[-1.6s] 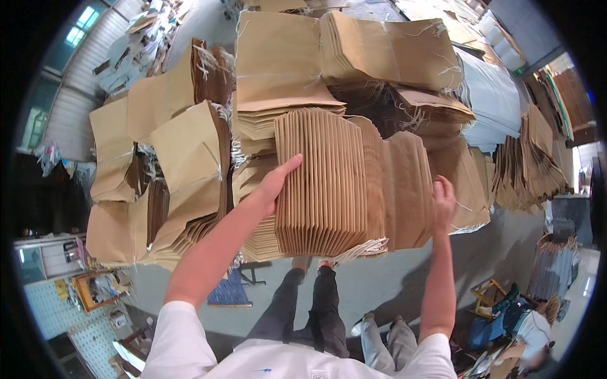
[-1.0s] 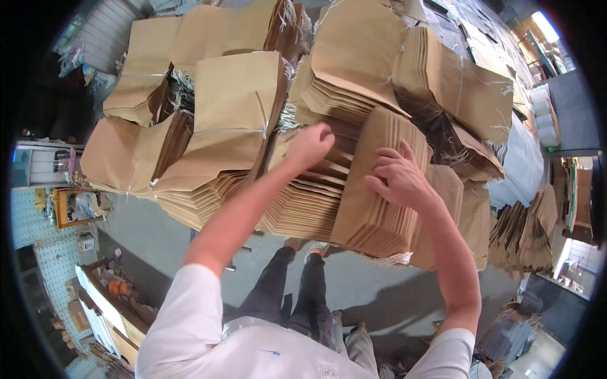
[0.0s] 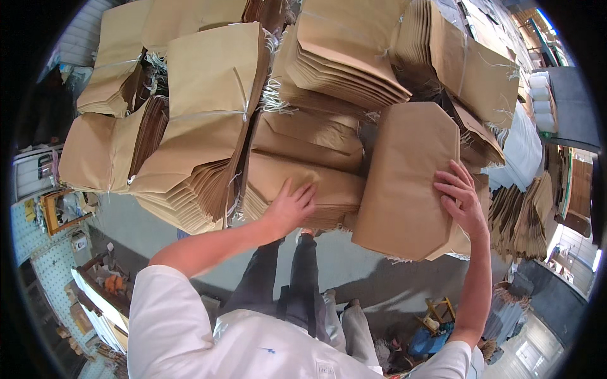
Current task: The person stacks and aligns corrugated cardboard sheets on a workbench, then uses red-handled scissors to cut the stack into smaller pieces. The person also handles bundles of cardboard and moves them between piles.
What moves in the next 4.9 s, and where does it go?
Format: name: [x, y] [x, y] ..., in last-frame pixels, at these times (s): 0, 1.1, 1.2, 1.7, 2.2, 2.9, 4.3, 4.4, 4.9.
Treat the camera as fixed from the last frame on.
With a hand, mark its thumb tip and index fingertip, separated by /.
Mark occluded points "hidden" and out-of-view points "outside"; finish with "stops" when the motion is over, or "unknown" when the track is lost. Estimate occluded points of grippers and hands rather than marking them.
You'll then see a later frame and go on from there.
strapped bundle of brown paper bags: [413, 182] [415, 186] [417, 187] [414, 186] [380, 175] [385, 176] [364, 172] [357, 173] [347, 169]
stack of brown paper bags with fanned ends: [303, 175] [311, 166] [315, 167] [309, 169] [277, 162] [277, 162] hidden hidden hidden
left hand: [302, 218]/[309, 199] [330, 151]/[330, 148] [326, 172]/[328, 166] [314, 230]/[333, 205] [322, 229]/[333, 209] [293, 280]/[296, 264] [268, 145]/[278, 155] [267, 145]/[278, 154] [260, 150]/[271, 158]
right hand: [445, 200]/[437, 187] [443, 212]/[434, 201] [446, 212]/[437, 200] [445, 207]/[436, 196] [304, 166]/[313, 165] [299, 177]/[304, 178] [408, 171]/[397, 162] [382, 166]/[359, 152] [322, 152]/[330, 137]

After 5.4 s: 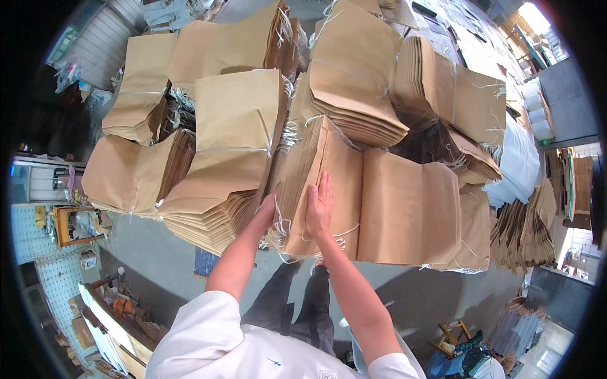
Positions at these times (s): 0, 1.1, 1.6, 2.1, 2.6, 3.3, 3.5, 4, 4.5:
strapped bundle of brown paper bags: [358, 199] [365, 200] [365, 201] [379, 210] stops
left hand: [280, 186]/[288, 194] [311, 169]/[310, 155] [301, 170]/[303, 156] [297, 149]/[309, 149] [326, 166]/[326, 144] [323, 170]/[320, 152] stops
right hand: [313, 186]/[325, 172] [320, 189]/[324, 177] [408, 226]/[410, 230] [336, 199]/[343, 184] [293, 215]/[304, 191] [441, 212]/[453, 200] [443, 210]/[454, 202] [445, 205]/[448, 207] [449, 204]/[451, 209]

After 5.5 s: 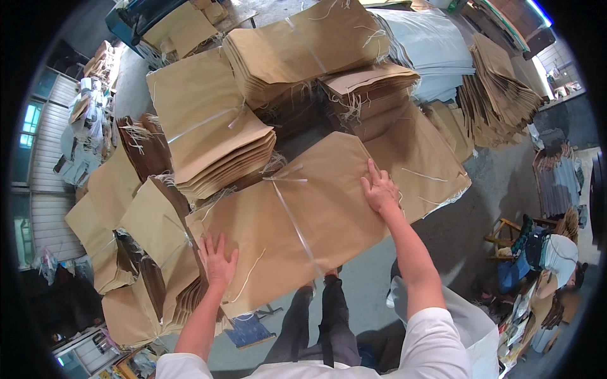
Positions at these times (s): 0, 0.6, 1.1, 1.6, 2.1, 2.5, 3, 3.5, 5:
strapped bundle of brown paper bags: [292, 223] [291, 221] [289, 224] [299, 248] [299, 248] hidden hidden hidden hidden
left hand: [235, 253]/[221, 235] [234, 250]/[221, 235] [251, 269]/[235, 253] [209, 344]/[226, 321] [247, 378]/[257, 374] outside outside outside outside
right hand: [363, 180]/[371, 160] [363, 177]/[371, 158] [356, 199]/[360, 177] [362, 249]/[368, 230] [331, 313]/[332, 312] [220, 356]/[222, 352] [219, 361]/[223, 357] outside outside

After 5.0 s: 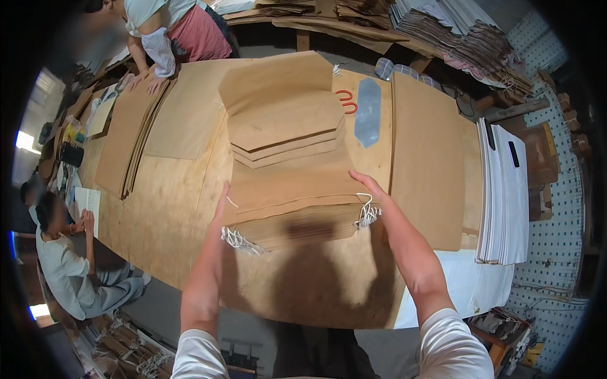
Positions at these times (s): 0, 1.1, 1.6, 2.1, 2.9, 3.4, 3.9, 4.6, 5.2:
bundle of brown paper bags with white strings: [292, 161] [287, 231] [308, 272] [289, 299] [272, 300] [268, 297] [271, 300] [268, 306] [268, 313]
red-handled scissors: [345, 102] [345, 102] [345, 102] [345, 102] [345, 102] [343, 203] [358, 149] stops
left hand: [226, 182]/[249, 183] [232, 261]/[245, 260] [243, 306]/[257, 304] [212, 337]/[237, 324] [224, 353]/[234, 339] [219, 363]/[232, 356] [221, 367]/[231, 357] [227, 360]/[239, 352] [226, 355]/[237, 343]
right hand: [351, 170]/[341, 177] [348, 250]/[341, 252] [360, 289]/[351, 292] [360, 312]/[348, 317] [347, 322]/[345, 326] [332, 197]/[329, 191] [342, 141]/[345, 136] [310, 316]/[306, 314] [289, 323]/[277, 326]

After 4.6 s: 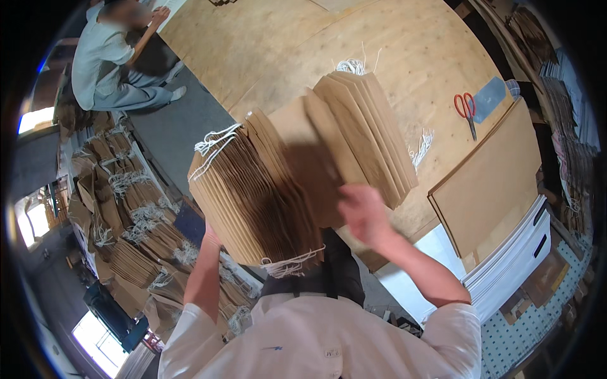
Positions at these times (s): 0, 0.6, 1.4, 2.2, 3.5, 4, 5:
bundle of brown paper bags with white strings: [299, 171] [300, 174] [306, 170] [302, 171] [301, 172] [301, 185] [180, 192]
left hand: [214, 200]/[232, 198] [216, 195]/[234, 190] [230, 188]/[253, 183] [215, 190]/[238, 189] [257, 93]/[265, 112] [257, 112]/[269, 131] [145, 185]/[162, 175]
right hand: [351, 201]/[346, 197] [307, 199]/[292, 194] [388, 151]/[396, 128] [397, 126]/[380, 133] [360, 241]/[346, 228] [378, 238]/[361, 220] [182, 157]/[216, 145]

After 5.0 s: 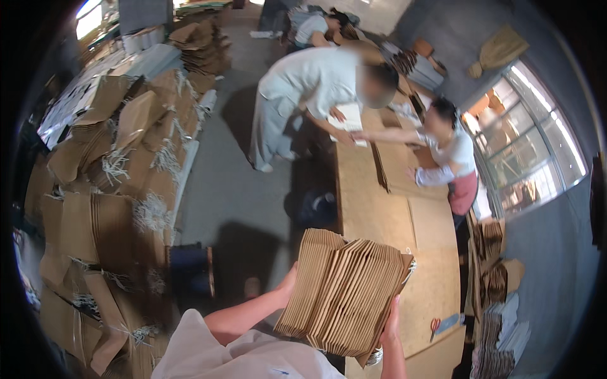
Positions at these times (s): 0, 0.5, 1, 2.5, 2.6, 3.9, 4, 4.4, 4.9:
bundle of brown paper bags with white strings: [343, 296] [243, 188] [197, 129] [213, 34] [212, 33] [139, 48] [133, 54] [131, 75] [139, 89]
left hand: [303, 260]/[318, 268] [189, 181]/[208, 178] [162, 146]/[178, 142] [190, 47]/[202, 44] [190, 45]/[202, 43] [141, 62]/[139, 62] [138, 66]/[135, 67] [140, 81]/[140, 83] [157, 88]/[155, 90]
right hand: [398, 296]/[381, 292] [296, 161]/[284, 170] [226, 96]/[228, 107] [225, 18]/[223, 26] [225, 16]/[223, 24] [126, 37]/[125, 44] [118, 43]/[118, 50] [113, 66]/[114, 72] [111, 91]/[112, 95]

